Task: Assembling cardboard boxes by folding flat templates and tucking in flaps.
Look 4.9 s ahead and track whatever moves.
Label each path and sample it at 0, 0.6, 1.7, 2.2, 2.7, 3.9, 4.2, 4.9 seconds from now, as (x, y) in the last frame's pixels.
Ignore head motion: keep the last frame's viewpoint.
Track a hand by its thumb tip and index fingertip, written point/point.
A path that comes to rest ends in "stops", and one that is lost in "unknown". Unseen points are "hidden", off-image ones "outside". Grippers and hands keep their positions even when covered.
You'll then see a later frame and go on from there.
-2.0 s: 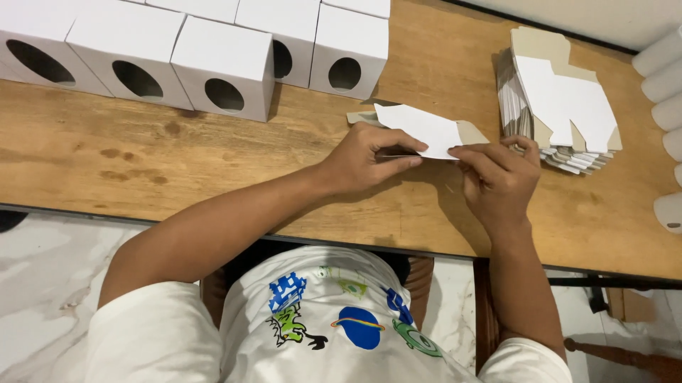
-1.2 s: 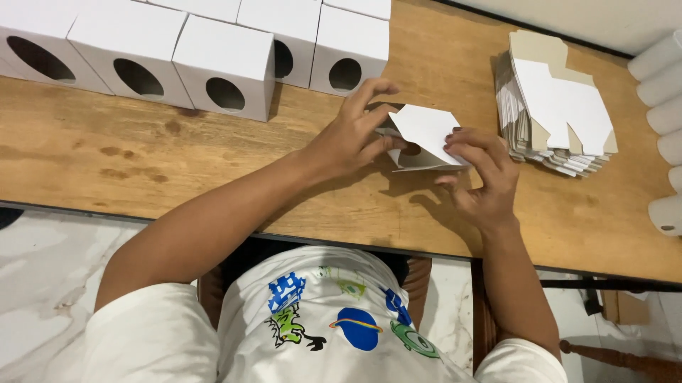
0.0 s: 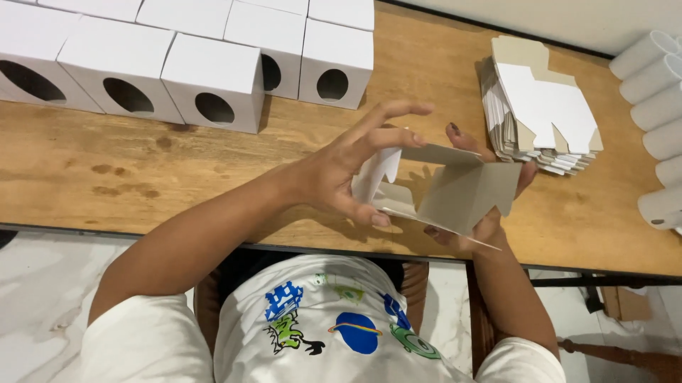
white cardboard box with oval window: (439, 189) (427, 181) (447, 149) (444, 137) (442, 135) (432, 162) (418, 164) (411, 154)
left hand: (391, 228)/(421, 146) (391, 170)/(386, 136) (425, 189)/(401, 182) (416, 187)/(403, 185) (385, 163)/(386, 180) (392, 172)/(392, 162) (399, 173)/(394, 166) (384, 141)/(385, 151)
right hand: (440, 226)/(533, 163) (470, 210)/(498, 191) (448, 177)/(436, 185) (491, 157)/(462, 178) (455, 163)/(445, 174) (446, 208)/(453, 176) (453, 194)/(482, 173) (421, 193)/(414, 173)

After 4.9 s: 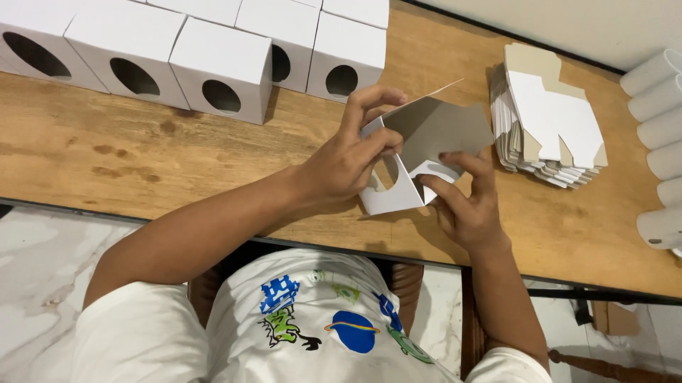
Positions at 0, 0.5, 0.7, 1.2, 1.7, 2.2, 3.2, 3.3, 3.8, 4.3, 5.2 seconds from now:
white cardboard box with oval window: (421, 157) (419, 156) (421, 157) (424, 165) (429, 151) (436, 158) (444, 168) (442, 168) (434, 173) (439, 165) (442, 109)
left hand: (395, 143)/(395, 153) (399, 146)/(398, 150) (398, 144)/(397, 149) (400, 149)/(399, 156) (399, 150)/(395, 152) (411, 186)/(417, 182) (407, 187)/(417, 178) (410, 186)/(412, 181) (402, 187)/(392, 192) (406, 168)/(405, 175) (418, 179)/(424, 152)
right hand: (427, 197)/(422, 176) (433, 189)/(428, 195) (436, 186)/(432, 193) (448, 187)/(445, 201) (471, 173)/(470, 156) (418, 209)/(430, 180) (442, 192)/(441, 195) (448, 186)/(438, 197) (451, 190)/(439, 200) (446, 187)/(439, 192) (412, 196)/(405, 188)

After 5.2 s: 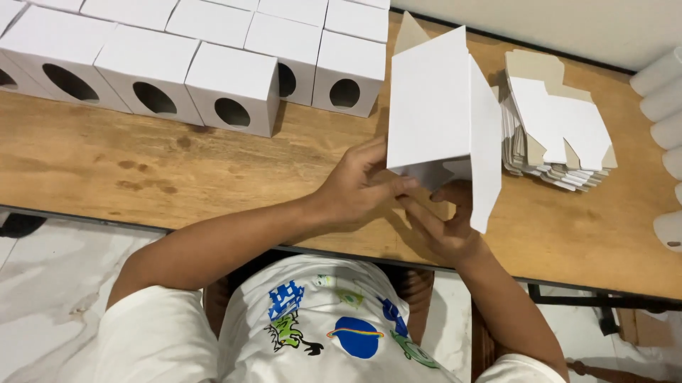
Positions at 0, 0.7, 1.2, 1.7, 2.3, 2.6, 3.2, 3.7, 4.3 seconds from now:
white cardboard box with oval window: (439, 117) (431, 136) (427, 141) (417, 138) (418, 145) (419, 145) (422, 156) stops
left hand: (417, 184)/(423, 158) (411, 178)/(389, 180) (395, 188)/(389, 187) (403, 177)/(393, 171) (405, 180)/(400, 169) (406, 185)/(402, 174) (413, 181)/(397, 168) (416, 182)/(402, 179) (415, 192)/(411, 181)
right hand: (414, 201)/(407, 193) (431, 213)/(456, 193) (450, 179)/(459, 195) (435, 182)/(446, 190) (438, 173)/(451, 175) (450, 168)/(474, 159) (439, 185)/(469, 156) (440, 179)/(479, 151) (442, 184)/(483, 152)

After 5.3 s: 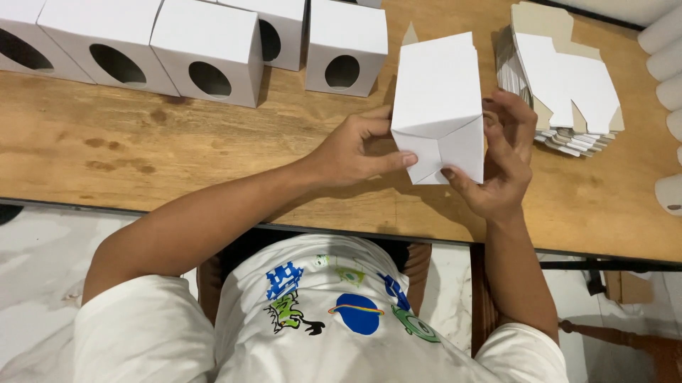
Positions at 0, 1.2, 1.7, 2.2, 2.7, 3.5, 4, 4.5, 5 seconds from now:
white cardboard box with oval window: (439, 112) (459, 130) (427, 120) (423, 119) (416, 121) (417, 135) (411, 176) (423, 142) (421, 135)
left hand: (420, 161)/(426, 145) (404, 167)/(404, 162) (410, 145)/(412, 126) (417, 157)/(415, 129) (425, 170)/(408, 153) (382, 125)/(400, 143) (400, 125)/(404, 132) (426, 217)/(456, 191) (423, 183)/(418, 160)
right hand: (444, 168)/(488, 124) (485, 165)/(531, 98) (438, 160)/(437, 134) (419, 153)/(425, 141) (419, 155)/(427, 158) (487, 176)/(488, 147) (466, 153)/(460, 145) (476, 139)/(483, 153) (483, 135)/(501, 143)

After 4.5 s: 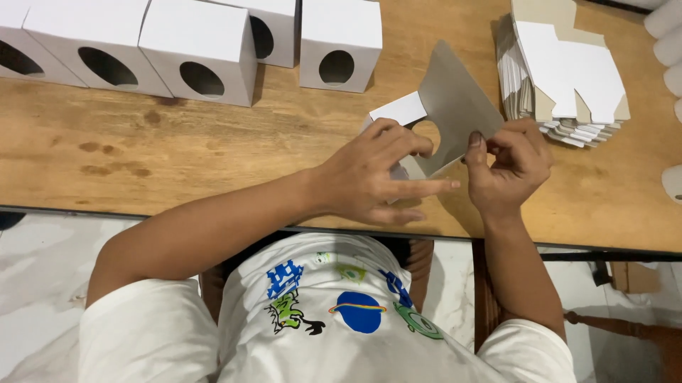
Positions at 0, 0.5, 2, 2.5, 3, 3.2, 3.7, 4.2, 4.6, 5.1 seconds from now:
white cardboard box with oval window: (421, 136) (419, 130) (420, 119) (423, 120) (412, 117) (412, 116) (413, 128) (414, 143) (408, 155) (408, 163)
left hand: (425, 214)/(456, 187) (422, 179)/(417, 155) (420, 176)/(422, 146) (418, 184)/(422, 151) (416, 164)/(413, 158) (420, 167)/(416, 148) (396, 76)/(386, 36) (395, 118)/(409, 96) (374, 213)/(396, 108) (375, 191)/(387, 129)
right hand: (476, 132)/(483, 146) (483, 127)/(502, 135) (442, 143)/(445, 141) (449, 142)/(445, 143) (452, 134)/(448, 142) (447, 135)/(448, 137) (463, 128)/(452, 127) (460, 127)/(447, 124) (454, 131)/(443, 129) (448, 174)/(471, 153)

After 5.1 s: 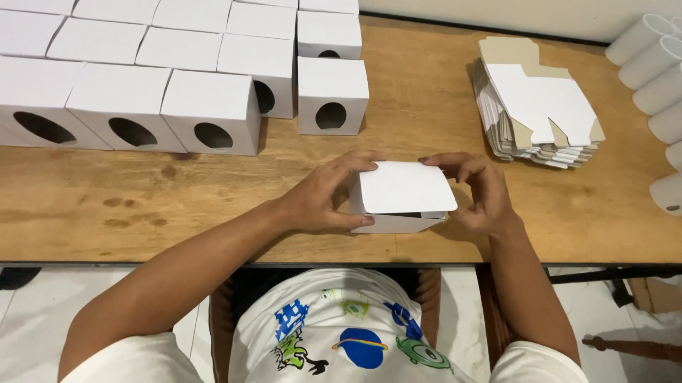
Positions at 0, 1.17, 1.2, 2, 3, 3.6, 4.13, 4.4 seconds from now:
white cardboard box with oval window: (400, 196) (396, 182) (395, 183) (390, 177) (379, 194) (381, 180) (376, 172) (377, 177)
left hand: (372, 224)/(378, 167) (374, 218)/(389, 200) (375, 219)/(390, 205) (387, 230)/(391, 210) (359, 172)/(373, 167) (378, 217)/(381, 166) (369, 211)/(379, 170) (364, 215)/(378, 163)
right hand: (438, 203)/(457, 182) (436, 224)/(434, 165) (433, 214)/(430, 154) (403, 216)/(401, 192) (406, 218)/(407, 176) (391, 212)/(391, 157) (394, 197)/(384, 169) (396, 195)/(389, 165)

